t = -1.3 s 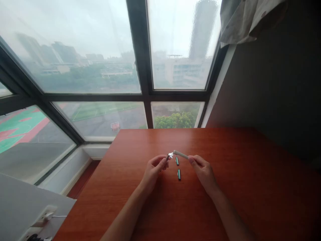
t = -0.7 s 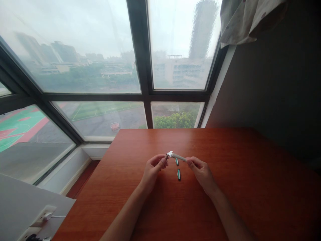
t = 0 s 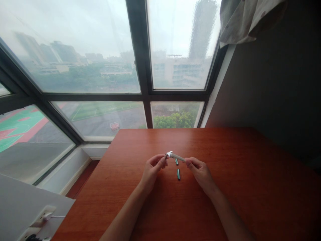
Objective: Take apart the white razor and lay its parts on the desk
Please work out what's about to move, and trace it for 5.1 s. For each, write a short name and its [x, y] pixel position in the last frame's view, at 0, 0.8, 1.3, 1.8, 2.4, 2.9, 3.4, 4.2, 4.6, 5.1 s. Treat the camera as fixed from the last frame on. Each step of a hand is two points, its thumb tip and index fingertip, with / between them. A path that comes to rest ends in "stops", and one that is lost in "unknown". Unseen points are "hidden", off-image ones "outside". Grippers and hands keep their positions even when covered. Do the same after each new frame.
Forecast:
right hand: [187, 161]/[183, 165] [187, 160]/[184, 163] [188, 160]/[185, 160] [188, 160]/[185, 160] [189, 159]/[186, 159] [187, 160]/[185, 160] [187, 160]/[184, 161] [186, 160]/[183, 162] stops

